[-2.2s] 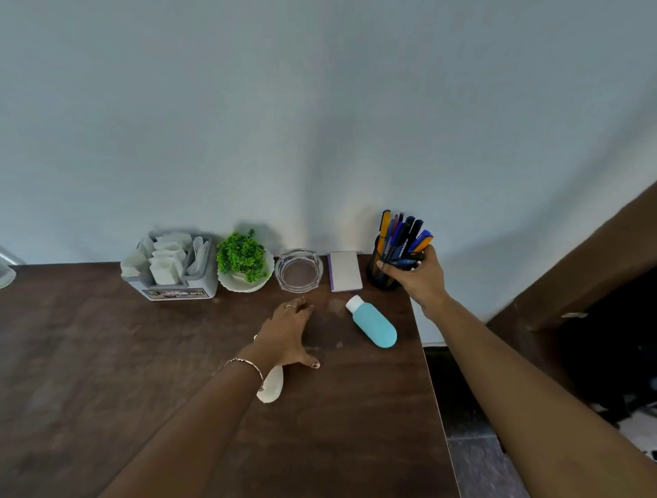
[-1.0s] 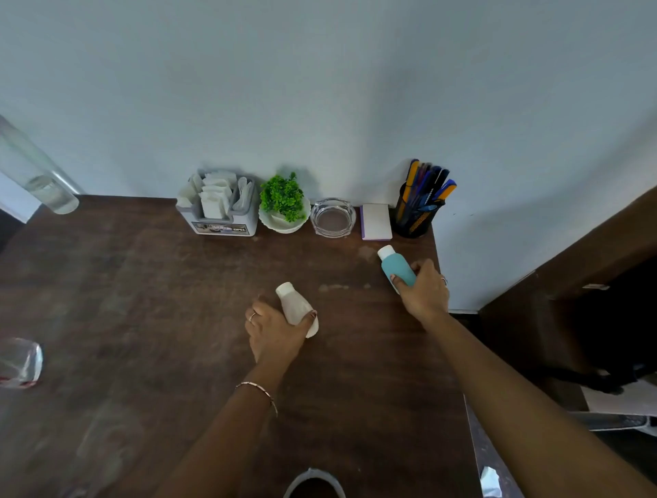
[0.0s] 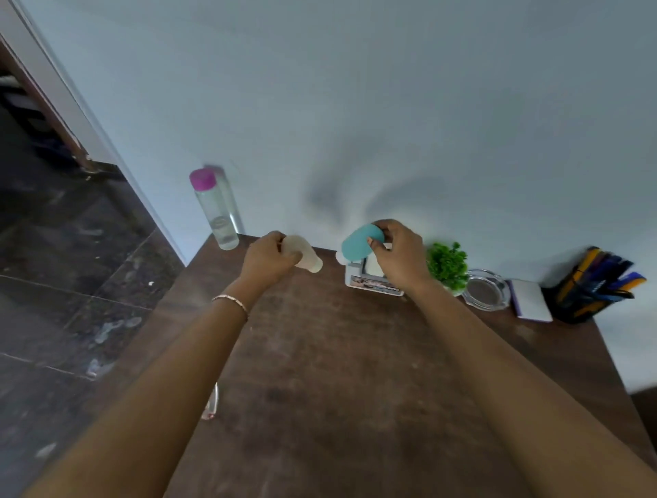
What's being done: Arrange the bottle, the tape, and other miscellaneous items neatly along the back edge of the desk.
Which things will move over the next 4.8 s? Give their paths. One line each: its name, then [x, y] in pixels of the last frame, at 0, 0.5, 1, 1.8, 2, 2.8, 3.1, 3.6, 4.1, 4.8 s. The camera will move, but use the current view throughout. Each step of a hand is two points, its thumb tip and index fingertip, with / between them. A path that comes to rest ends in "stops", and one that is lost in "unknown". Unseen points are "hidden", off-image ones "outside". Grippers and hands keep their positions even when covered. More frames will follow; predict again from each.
light blue squeeze bottle: [360, 243] [339, 240] stops
cream squeeze bottle: [302, 253] [310, 242] [319, 244] stops
roll of tape: outside outside outside outside outside outside outside outside [315, 421] [275, 278]
glass perfume bottle with red trim: [210, 401] [210, 401] [210, 401] [210, 401] [210, 401] [210, 401] [210, 401] [210, 401] [210, 401] [220, 291]
left hand: [299, 253]/[288, 242] [302, 236]/[307, 225] [311, 239]/[317, 229] [313, 243]/[309, 212] [347, 278]/[336, 248] outside outside outside/[381, 478] [201, 392]/[159, 374] [219, 270]/[216, 264]
right hand: [371, 241]/[374, 227] [342, 230]/[344, 222] [340, 238]/[340, 231] [342, 248]/[354, 222] [369, 287]/[382, 260] outside outside outside [338, 413]/[338, 406] [290, 266]/[289, 263]

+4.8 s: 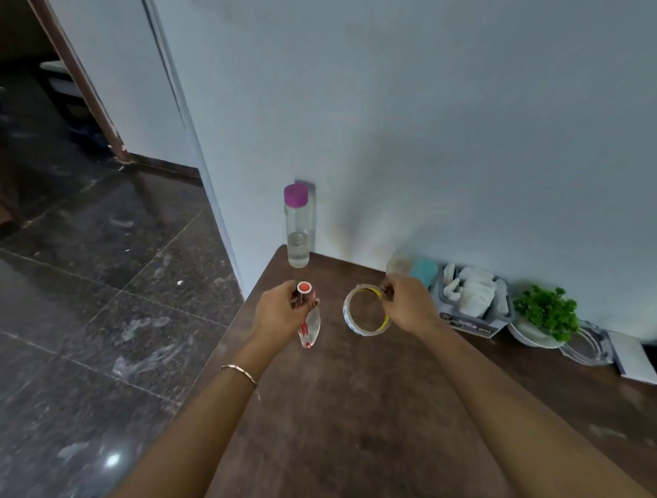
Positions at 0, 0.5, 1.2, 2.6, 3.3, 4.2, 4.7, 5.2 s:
roll of tape: [366, 310] [353, 268] stops
glass perfume bottle with red trim: [308, 319] [326, 261] [327, 254] [326, 256] [326, 256] [326, 256] [327, 246] [329, 255]
left hand: [316, 298]/[309, 291] [332, 243]/[328, 240] [332, 232]/[325, 230] [326, 290]/[313, 269] [399, 272]/[399, 258] [386, 270]/[389, 250] [343, 252]/[327, 229] [327, 239]/[335, 234]
right hand: [384, 299]/[381, 295] [368, 249]/[361, 247] [356, 258]/[351, 258] [359, 310]/[363, 291] [433, 286]/[432, 262] [421, 273]/[424, 256] [363, 302]/[364, 280] [357, 295]/[348, 281]

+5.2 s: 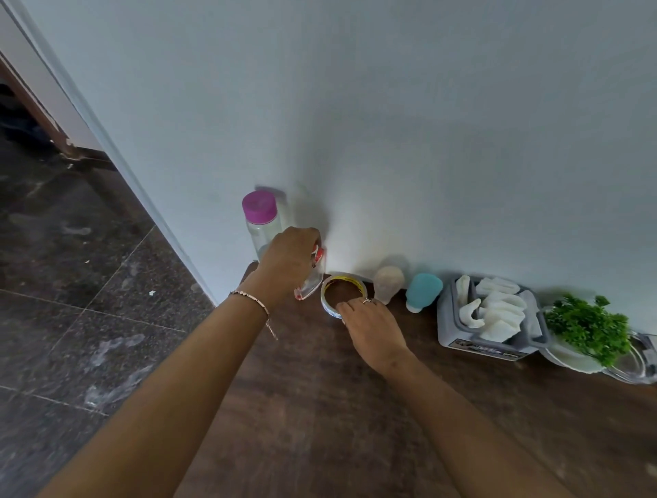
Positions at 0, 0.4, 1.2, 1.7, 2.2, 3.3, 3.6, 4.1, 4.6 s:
roll of tape: [343, 296] [350, 299] [348, 297] [347, 298] [349, 296] [351, 297] [353, 297] [356, 303] [360, 309]
left hand: [307, 255]/[316, 248] [296, 264]/[317, 257] [286, 263]/[242, 230] [276, 263]/[253, 238] [312, 272]/[321, 242] [319, 261]/[332, 238] [334, 320]/[343, 310] [387, 291]/[386, 256] [392, 283]/[400, 270]
right hand: [351, 322]/[338, 304] [357, 324]/[344, 305] [349, 323]/[339, 300] [356, 326]/[343, 304] [357, 323]/[343, 300] [370, 335]/[361, 309] [397, 367]/[387, 340] [429, 316]/[431, 292] [440, 287]/[435, 278]

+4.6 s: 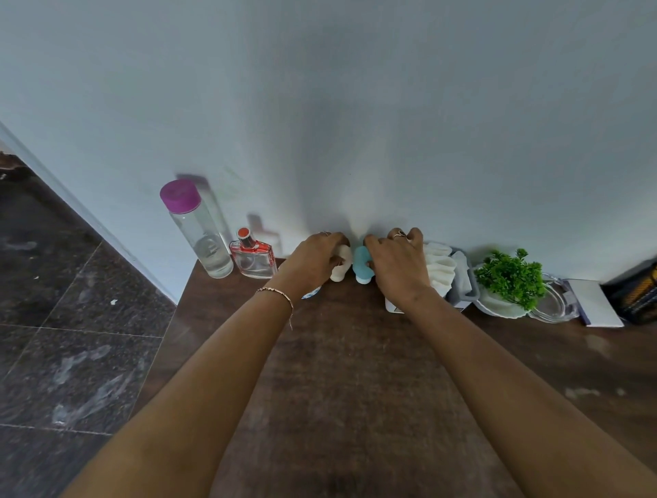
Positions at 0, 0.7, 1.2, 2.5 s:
roll of tape: [308, 287] [301, 275] [302, 276] [320, 284]
left hand: [335, 259]/[343, 246] [309, 297]/[314, 273] [295, 302]/[309, 283] [424, 357]/[410, 309]
right hand: [379, 257]/[375, 250] [374, 288]/[380, 269] [390, 358]/[394, 344] [448, 363]/[458, 310]

